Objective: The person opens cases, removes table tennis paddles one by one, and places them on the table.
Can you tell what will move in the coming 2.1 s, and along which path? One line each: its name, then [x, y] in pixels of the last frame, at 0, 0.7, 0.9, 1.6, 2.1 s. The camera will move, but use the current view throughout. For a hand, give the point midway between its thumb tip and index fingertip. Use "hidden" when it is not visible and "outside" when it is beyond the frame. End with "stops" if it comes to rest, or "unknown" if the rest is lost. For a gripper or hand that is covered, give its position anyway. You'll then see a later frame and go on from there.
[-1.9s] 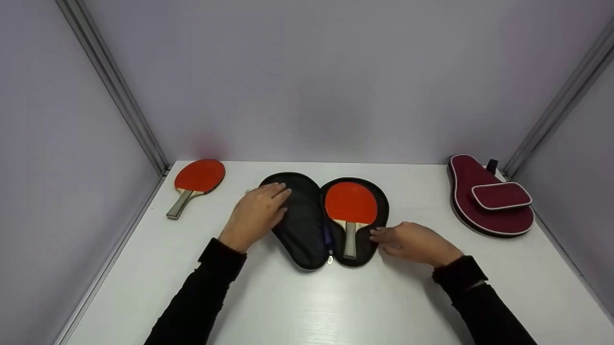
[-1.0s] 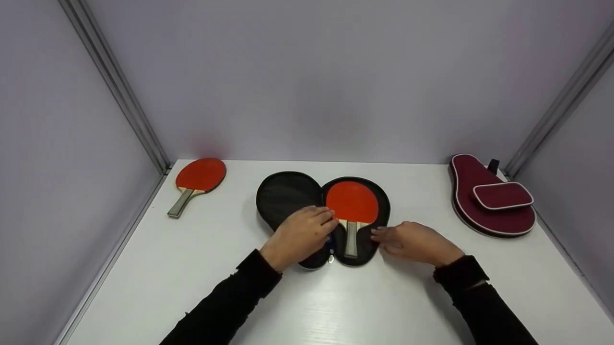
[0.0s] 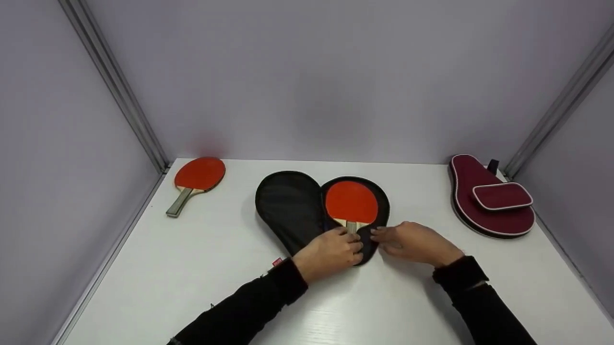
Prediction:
red table tennis paddle: [351, 209] [352, 207] [351, 204] [346, 194] [344, 187]
left hand: [352, 251] [350, 241] [351, 236] [342, 207] [330, 187]

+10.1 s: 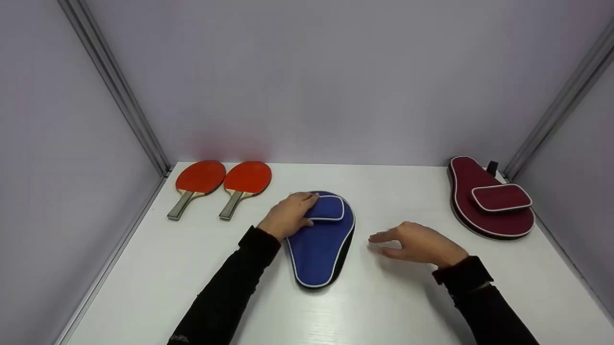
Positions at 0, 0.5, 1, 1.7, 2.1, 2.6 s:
blue paddle case with black lining: [319, 237] [290, 241] [258, 244] [251, 246] stops
left hand: [316, 208] [292, 212] [264, 214] [261, 215] [265, 213] [269, 210]
right hand: [375, 245] [376, 244] [379, 241] [400, 220] [406, 215] [434, 198]

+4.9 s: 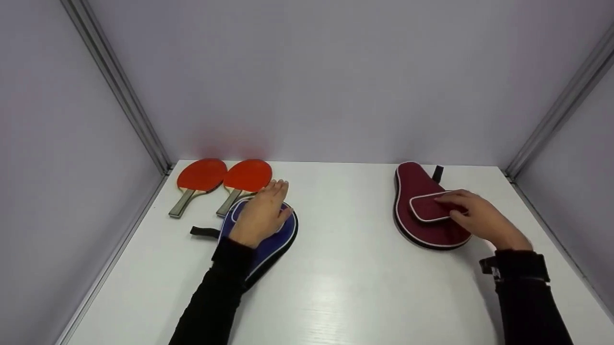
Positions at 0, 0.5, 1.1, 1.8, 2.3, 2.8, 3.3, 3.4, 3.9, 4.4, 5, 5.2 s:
maroon paddle case: hidden [405, 214] [374, 223] [371, 224] [373, 224] [372, 224] [371, 218] [371, 216] [370, 204] [370, 203] [367, 205] [362, 213]

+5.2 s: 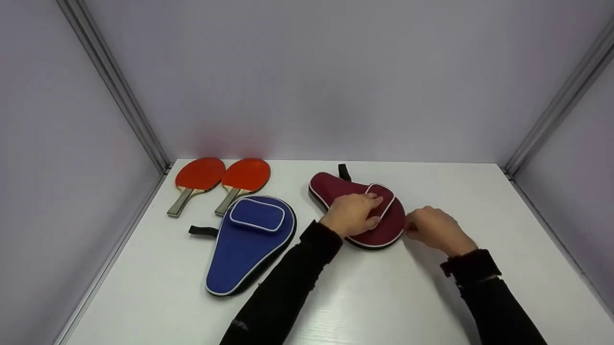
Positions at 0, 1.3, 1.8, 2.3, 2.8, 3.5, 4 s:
maroon paddle case: [361, 211] [380, 238] [379, 231] [374, 216] [369, 205] stops
left hand: [380, 207] [366, 249] [366, 242] [363, 225] [360, 214] [361, 208] [364, 214]
right hand: [408, 232] [422, 221] [423, 218] [422, 217] [416, 216] [395, 224] [398, 221]

